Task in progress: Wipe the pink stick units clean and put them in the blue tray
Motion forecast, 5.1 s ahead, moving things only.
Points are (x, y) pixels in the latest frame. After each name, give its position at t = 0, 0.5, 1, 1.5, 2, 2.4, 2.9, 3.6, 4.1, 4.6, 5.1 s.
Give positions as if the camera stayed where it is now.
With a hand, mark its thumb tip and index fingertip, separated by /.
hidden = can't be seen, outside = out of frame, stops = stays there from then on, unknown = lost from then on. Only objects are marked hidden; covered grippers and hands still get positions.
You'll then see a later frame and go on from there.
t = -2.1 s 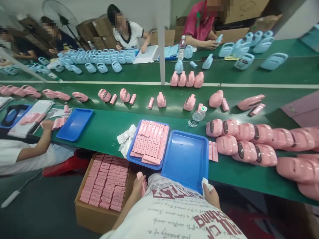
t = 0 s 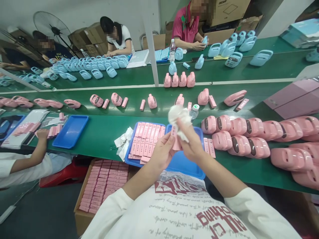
pink stick unit: (176, 136) (172, 124) (179, 133) (186, 137) (186, 134) (187, 135) (196, 133) (230, 146) (208, 141) (210, 143) (204, 138)
white wiping cloth: (179, 119) (177, 136) (200, 128) (201, 119) (202, 134) (201, 134) (220, 145) (255, 165) (252, 179) (249, 190) (247, 197)
left hand: (174, 135)/(178, 133) (165, 131)/(172, 138) (170, 135)/(182, 136) (184, 144)/(188, 132) (188, 148)/(183, 128) (190, 149)/(184, 130) (201, 147)/(192, 127) (226, 163)/(223, 137) (215, 154)/(201, 136) (216, 153)/(203, 135) (217, 148)/(199, 130)
right hand: (179, 138)/(180, 121) (180, 147)/(175, 135) (215, 135)/(205, 115) (195, 134)/(196, 122) (204, 133)/(195, 130) (198, 132)/(200, 139) (222, 145)/(221, 151) (245, 150)/(238, 146) (232, 148)/(227, 151) (226, 147)/(231, 156) (237, 178)/(226, 167)

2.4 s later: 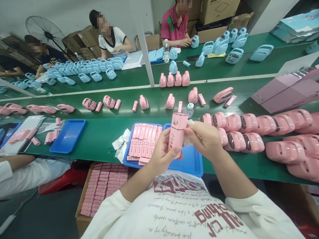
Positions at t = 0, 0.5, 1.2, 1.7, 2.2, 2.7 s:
pink stick unit: (177, 135) (186, 132) (219, 143) (199, 139) (201, 141) (195, 137)
white wiping cloth: (189, 133) (207, 143) (241, 160) (241, 174) (240, 185) (240, 192)
left hand: (180, 148)/(175, 130) (190, 146)/(183, 127) (216, 160)/(212, 134) (205, 152)/(193, 134) (206, 151)/(195, 133) (206, 146)/(191, 128)
right hand: (187, 131)/(190, 138) (209, 143)/(208, 149) (230, 147)/(226, 143) (219, 145)/(216, 149) (215, 144)/(220, 153) (230, 173)/(220, 163)

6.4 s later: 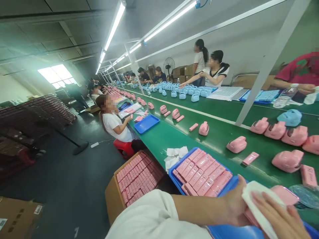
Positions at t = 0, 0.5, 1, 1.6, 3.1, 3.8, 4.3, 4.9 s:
pink stick unit: (272, 204) (262, 204) (260, 189) (294, 227) (270, 233) (272, 214) stops
white wiping cloth: hidden (282, 199) (297, 233) outside outside outside outside outside
pink stick unit: outside outside outside outside outside outside outside (282, 222)
pink stick unit: outside outside outside outside outside outside outside (296, 232)
left hand: (251, 169)/(263, 177) (258, 188)/(254, 198) (257, 174)/(283, 193) (293, 203)/outside (281, 237)/(275, 229) outside outside (270, 225)/(274, 206)

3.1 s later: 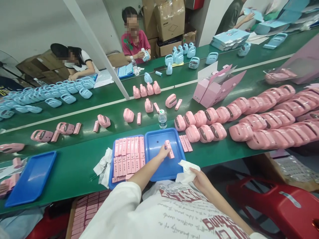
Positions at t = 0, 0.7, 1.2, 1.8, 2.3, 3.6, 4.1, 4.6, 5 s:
pink stick unit: (169, 149) (166, 140) stops
white wiping cloth: (187, 173) (196, 163) (196, 166) (178, 158) (174, 137) hidden hidden (199, 112) (166, 111)
pink stick unit: (183, 143) (185, 145) (180, 146) (168, 141) stops
pink stick unit: (187, 143) (189, 144) (190, 148) (172, 139) stops
clear plastic water bottle: (162, 119) (162, 119) (162, 119) (162, 119) (162, 119) hidden hidden (181, 127) (167, 121)
pink stick unit: hidden hidden hidden hidden hidden hidden (143, 166) (140, 175) (132, 167)
left hand: (170, 148)/(169, 146) (187, 154)/(182, 137) (183, 155)/(175, 135) (166, 147)/(163, 137) (125, 150)/(121, 145) (141, 148)/(143, 151) (145, 164)/(143, 161) (140, 167)/(143, 168) (127, 157)/(139, 158)
right hand: (189, 167)/(187, 165) (190, 152)/(192, 148) (192, 155)/(193, 155) (170, 150)/(174, 151) (175, 134)/(176, 133) unknown

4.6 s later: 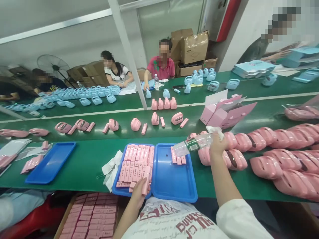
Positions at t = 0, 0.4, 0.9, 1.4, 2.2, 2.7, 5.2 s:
white wiping cloth: (215, 132) (181, 126) (192, 127) (149, 151) (157, 149) (179, 160) (169, 150)
clear plastic water bottle: (194, 144) (180, 135) (182, 134) (173, 140) stops
pink stick unit: (146, 184) (142, 173) (139, 171) (153, 167) (157, 168) (149, 168) (156, 171)
left hand: (146, 176)/(149, 178) (140, 161)/(150, 165) (135, 171)/(146, 175) (139, 157)/(157, 153) (150, 158)/(163, 166) (144, 163)/(156, 171) (149, 164)/(163, 165)
right hand: (216, 130)/(213, 129) (181, 130)/(181, 125) (193, 124)/(192, 122) (148, 171)/(142, 161) (157, 165)/(154, 156) (181, 148)/(178, 150) (170, 160)/(168, 165)

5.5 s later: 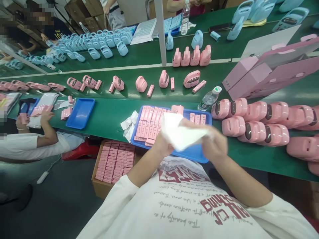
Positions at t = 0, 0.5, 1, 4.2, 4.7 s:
white wiping cloth: (180, 133) (200, 123) (179, 119) hidden (184, 125)
pink stick unit: (175, 121) (178, 129) (176, 132) hidden hidden
left hand: (174, 124)/(182, 126) (173, 120)/(188, 120) (169, 121)/(180, 119) unknown
right hand: (201, 134)/(189, 126) (202, 119)/(199, 122) (181, 139)/(177, 124) unknown

